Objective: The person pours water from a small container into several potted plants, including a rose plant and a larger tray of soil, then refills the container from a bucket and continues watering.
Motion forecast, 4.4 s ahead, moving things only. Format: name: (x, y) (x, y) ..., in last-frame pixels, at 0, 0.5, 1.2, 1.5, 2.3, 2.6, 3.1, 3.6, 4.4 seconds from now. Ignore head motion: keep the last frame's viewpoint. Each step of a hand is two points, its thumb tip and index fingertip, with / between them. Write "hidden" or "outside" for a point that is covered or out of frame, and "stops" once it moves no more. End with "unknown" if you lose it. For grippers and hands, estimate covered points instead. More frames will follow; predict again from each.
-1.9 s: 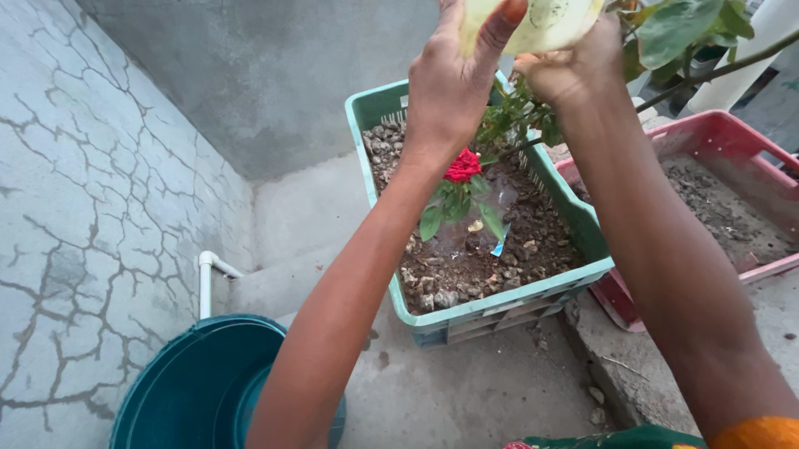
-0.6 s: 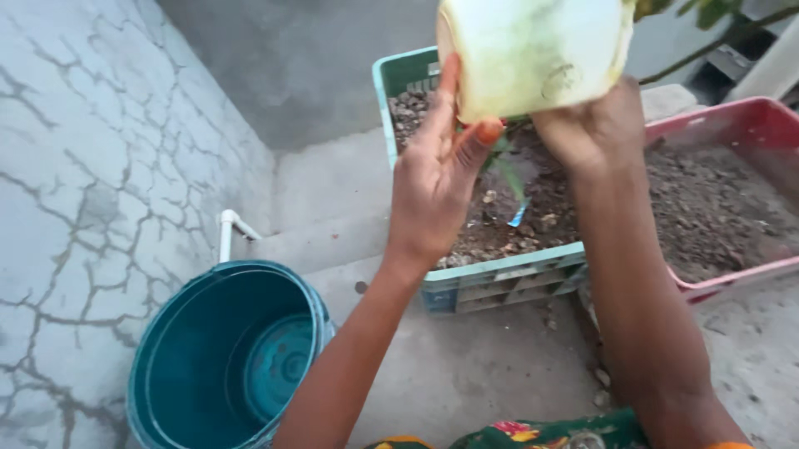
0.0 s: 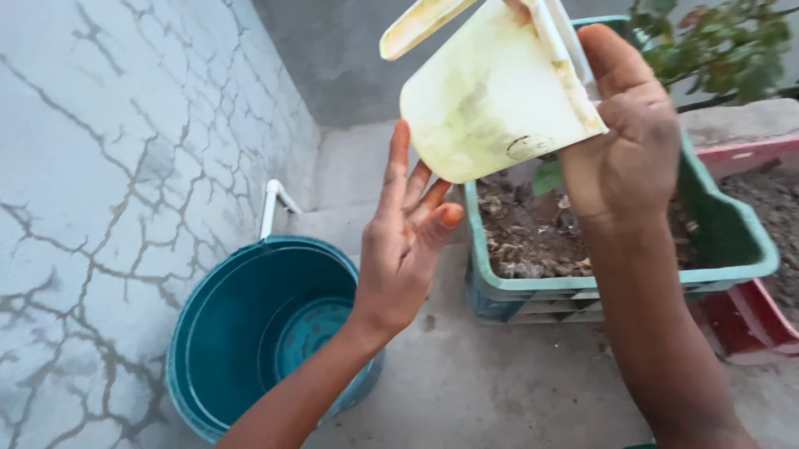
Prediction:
stained white plastic mug: (499, 90) (319, 194) (314, 315) (335, 339) (337, 346) stops
left hand: (453, 212)/(395, 125) (299, 305)/(259, 239) (327, 354)/(293, 330) (331, 355)/(308, 335) (347, 370)/(318, 330) (328, 368)/(324, 343) (291, 360)/(287, 344) (289, 365)/(280, 344) (281, 359)/(256, 324)
right hand: (591, 104)/(589, 26) (404, 201)/(394, 132) (341, 309)/(331, 268) (343, 320)/(346, 286) (345, 352)/(334, 314) (356, 340)/(342, 319) (379, 322)/(366, 308) (386, 313)/(372, 291) (390, 311)/(392, 262)

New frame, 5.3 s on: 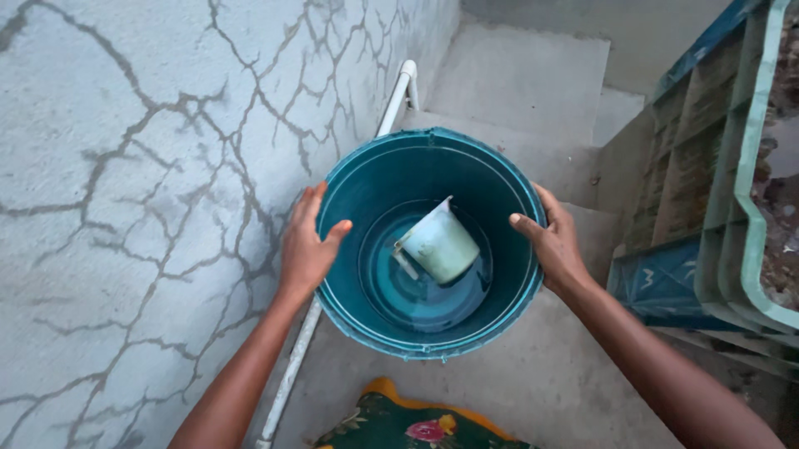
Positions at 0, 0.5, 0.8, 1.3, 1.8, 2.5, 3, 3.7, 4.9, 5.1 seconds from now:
stained white plastic mug: (439, 243) (441, 242) (454, 246) (505, 265) (478, 247) (509, 219) (509, 219) (509, 219) (530, 216) (520, 211)
teal plastic bucket: (428, 243) (433, 242) (468, 252) (529, 270) (503, 251) (503, 218) (518, 224) (525, 161) (620, 82) (602, 94)
left hand: (349, 223)/(319, 181) (320, 239)/(314, 189) (341, 238)/(343, 183) (400, 249)/(401, 195) (394, 199)/(377, 176) (379, 201)/(406, 209) (344, 190)/(355, 182) (413, 122)/(405, 93) (604, 50)/(594, 96) (657, 97)/(655, 135)
right hand: (515, 221)/(524, 184) (533, 224)/(526, 176) (571, 242)/(567, 189) (631, 261)/(627, 213) (588, 231)/(606, 193) (438, 266)/(427, 225) (440, 255)/(433, 206) (470, 177)/(451, 155) (559, 192)/(534, 191) (612, 217)/(571, 225)

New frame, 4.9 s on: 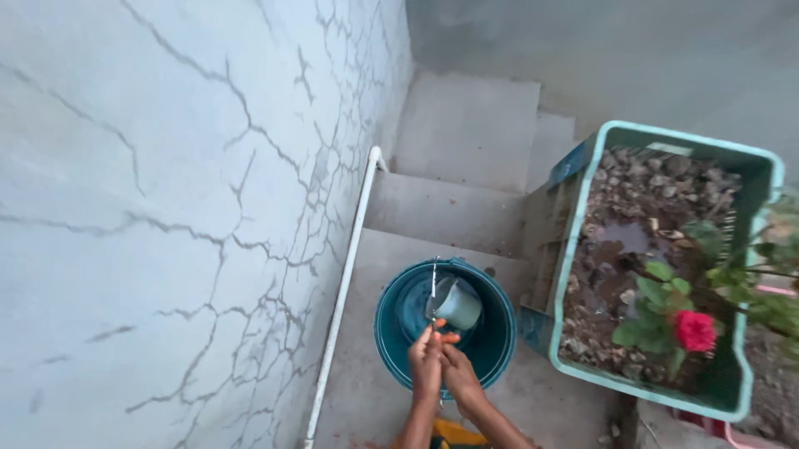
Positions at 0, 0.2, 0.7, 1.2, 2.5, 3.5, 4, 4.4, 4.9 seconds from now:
stained white plastic mug: (456, 303) (449, 302) (468, 296) (486, 331) (600, 407) (594, 383) stops
teal plastic bucket: (446, 327) (441, 327) (463, 320) (488, 349) outside (592, 419) stops
left hand: (435, 326)/(443, 319) (457, 333)/(466, 332) (472, 328)/(480, 332) (488, 349)/(496, 353) outside outside/(579, 439) outside/(582, 444) outside unknown
right hand: (439, 354)/(432, 350) (459, 360)/(447, 364) (475, 351)/(468, 350) (502, 376)/(500, 377) outside outside outside outside unknown

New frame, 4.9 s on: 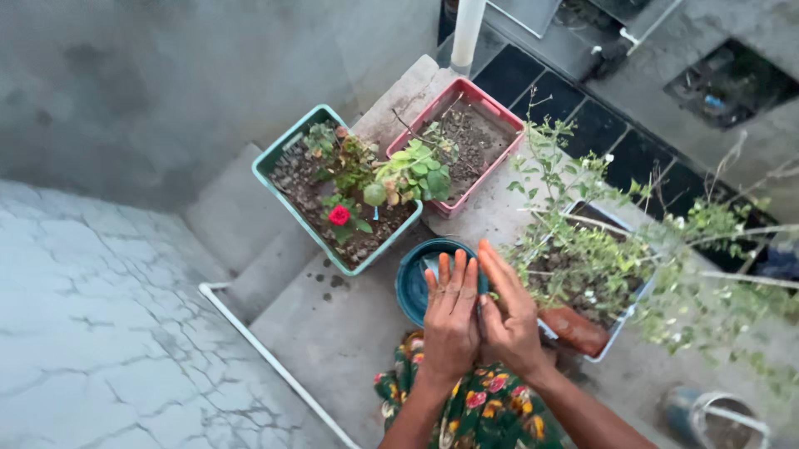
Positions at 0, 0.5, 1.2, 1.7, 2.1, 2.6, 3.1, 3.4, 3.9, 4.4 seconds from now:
left hand: (473, 296)/(469, 259) (474, 298)/(477, 255) (530, 305)/(543, 268) (609, 314)/(616, 275) (619, 321)/(616, 282) (514, 308)/(511, 276) (465, 302)/(465, 280) (475, 300)/(475, 280) (470, 306)/(471, 291) (467, 307)/(462, 301)
right hand: (488, 299)/(483, 252) (493, 297)/(494, 256) (553, 305)/(556, 270) (633, 312)/(631, 277) (636, 309)/(626, 276) (527, 296)/(521, 267) (482, 291)/(480, 267) (484, 297)/(483, 277) (476, 307)/(473, 291) (469, 309)/(465, 298)

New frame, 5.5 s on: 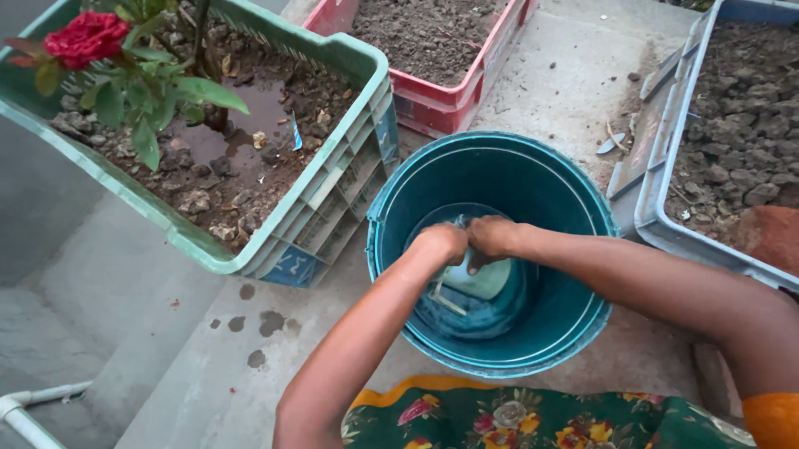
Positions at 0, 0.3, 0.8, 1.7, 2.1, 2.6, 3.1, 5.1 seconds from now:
stained white plastic mug: (474, 268) (474, 273) (477, 271) (485, 272) (510, 248) (624, 247) outside outside
left hand: (452, 258)/(454, 251) (450, 260)/(453, 255) (445, 261)/(446, 258) (454, 262)/(451, 251) (477, 268)/(479, 247) (565, 260)/(564, 220) (612, 99)/(623, 93) outside
right hand: (474, 275)/(475, 250) (475, 276)/(468, 243) (473, 270)/(474, 245) (472, 269)/(469, 247) (499, 250)/(513, 232) (610, 230)/(620, 207) outside outside

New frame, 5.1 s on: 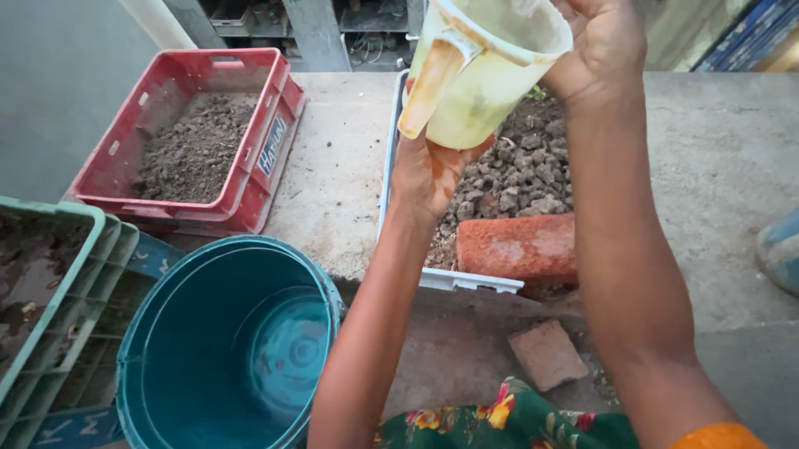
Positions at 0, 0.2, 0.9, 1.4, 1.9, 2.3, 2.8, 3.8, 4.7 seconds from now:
stained white plastic mug: (483, 69) (488, 60) (508, 54) (504, 53) (505, 56) stops
left hand: (413, 105)/(440, 78) (427, 97)/(454, 79) (483, 86)/(470, 59) (473, 80)/(461, 62) (480, 79)/(462, 58) (482, 81)/(453, 58) (484, 84)/(450, 61) (483, 86)/(446, 65) (481, 82)/(448, 58)
right hand: outside outside (581, 18)/(557, 12) (580, 25)/(552, 20) (574, 30)/(545, 28) (571, 35)/(542, 34) (571, 37)/(544, 37) (567, 37)/(539, 37) (564, 34)/(539, 34)

